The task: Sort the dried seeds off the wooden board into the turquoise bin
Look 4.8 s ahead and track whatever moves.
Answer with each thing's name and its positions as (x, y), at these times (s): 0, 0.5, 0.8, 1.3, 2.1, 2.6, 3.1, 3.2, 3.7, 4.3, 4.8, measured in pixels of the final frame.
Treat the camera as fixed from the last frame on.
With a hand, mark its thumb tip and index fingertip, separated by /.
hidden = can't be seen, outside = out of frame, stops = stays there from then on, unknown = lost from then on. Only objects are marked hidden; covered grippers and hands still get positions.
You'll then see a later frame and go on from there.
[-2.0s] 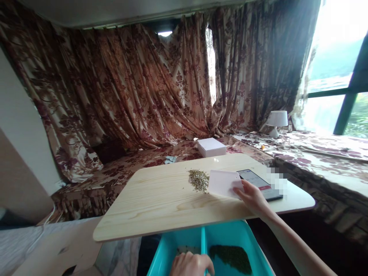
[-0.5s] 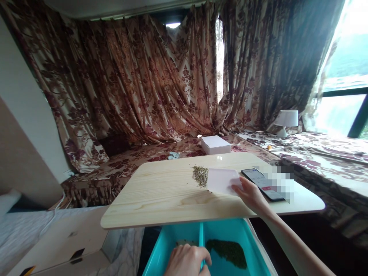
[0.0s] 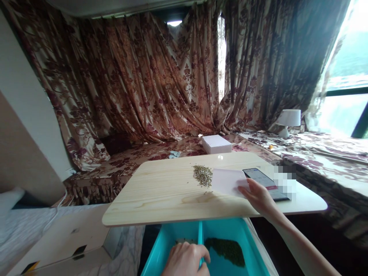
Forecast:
translucent white plastic scraper: (228, 182) (226, 183) (227, 184) (224, 186) (220, 187) (221, 193) (216, 204) (222, 194) (236, 182) (231, 181) (231, 187)
turquoise two-compartment bin: (201, 250) (200, 250) (199, 251) (196, 252) (187, 257) (187, 259) (185, 260) (186, 260) (215, 260) (233, 260) (232, 247)
left hand: (200, 267)/(209, 262) (199, 266)/(208, 261) (199, 266)/(208, 261) (195, 266)/(204, 260) (181, 259)/(192, 256) (181, 259)/(191, 256) (179, 259)/(190, 256) (182, 259)/(192, 257) (215, 261)/(218, 269) (234, 267)/(233, 272) outside/(234, 275)
right hand: (237, 186)/(237, 184) (237, 187)/(236, 185) (236, 187)/(237, 186) (234, 188)/(235, 189) (229, 189)/(230, 188) (231, 197)/(227, 194) (227, 203)/(224, 200) (235, 197)/(232, 195) (246, 184)/(247, 187) (239, 184)/(241, 186) (240, 192)/(244, 194)

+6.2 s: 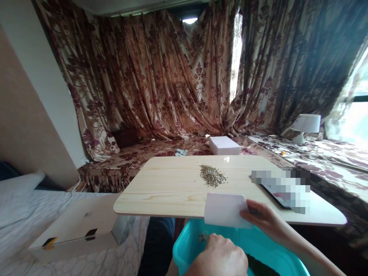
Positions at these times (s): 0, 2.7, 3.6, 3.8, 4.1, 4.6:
turquoise two-compartment bin: (237, 252) (199, 246) stops
left hand: (237, 269)/(233, 269) (200, 254)/(205, 262) stops

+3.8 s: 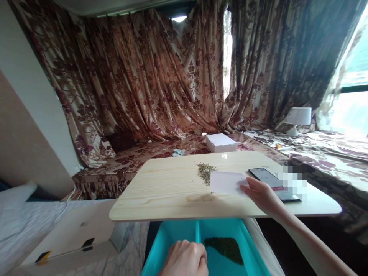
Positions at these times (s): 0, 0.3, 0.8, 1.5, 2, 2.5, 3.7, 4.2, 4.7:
translucent white plastic scraper: (228, 183) (231, 184) (230, 185) (226, 184) (226, 184) (225, 184) (233, 189) (223, 186) (225, 194)
left hand: (199, 259)/(205, 264) (200, 258)/(206, 264) (199, 257)/(205, 264) (199, 257)/(204, 265) (199, 257)/(205, 264) (200, 257)/(205, 264) (199, 258)/(206, 266) (196, 257)/(203, 263) (193, 254)/(201, 259)
right hand: (240, 186)/(242, 190) (245, 186)/(246, 190) (244, 187)/(245, 190) (239, 186)/(242, 190) (239, 185)/(242, 191) (238, 187)/(238, 189) (247, 192)/(246, 194) (236, 190)/(235, 192) (237, 195)/(237, 200)

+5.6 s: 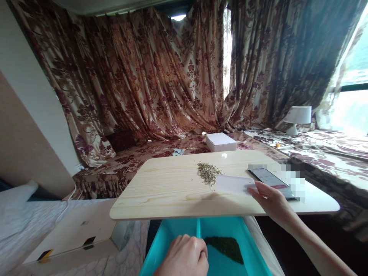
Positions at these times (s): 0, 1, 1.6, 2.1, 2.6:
translucent white plastic scraper: hidden (230, 187) (231, 200) (234, 183) (229, 184)
turquoise two-compartment bin: (200, 249) (198, 253) (194, 249) (207, 252) (225, 253)
left hand: (200, 252)/(206, 260) (198, 251)/(206, 261) (194, 248)/(200, 257) (205, 252)/(211, 260) (231, 263)/(228, 269)

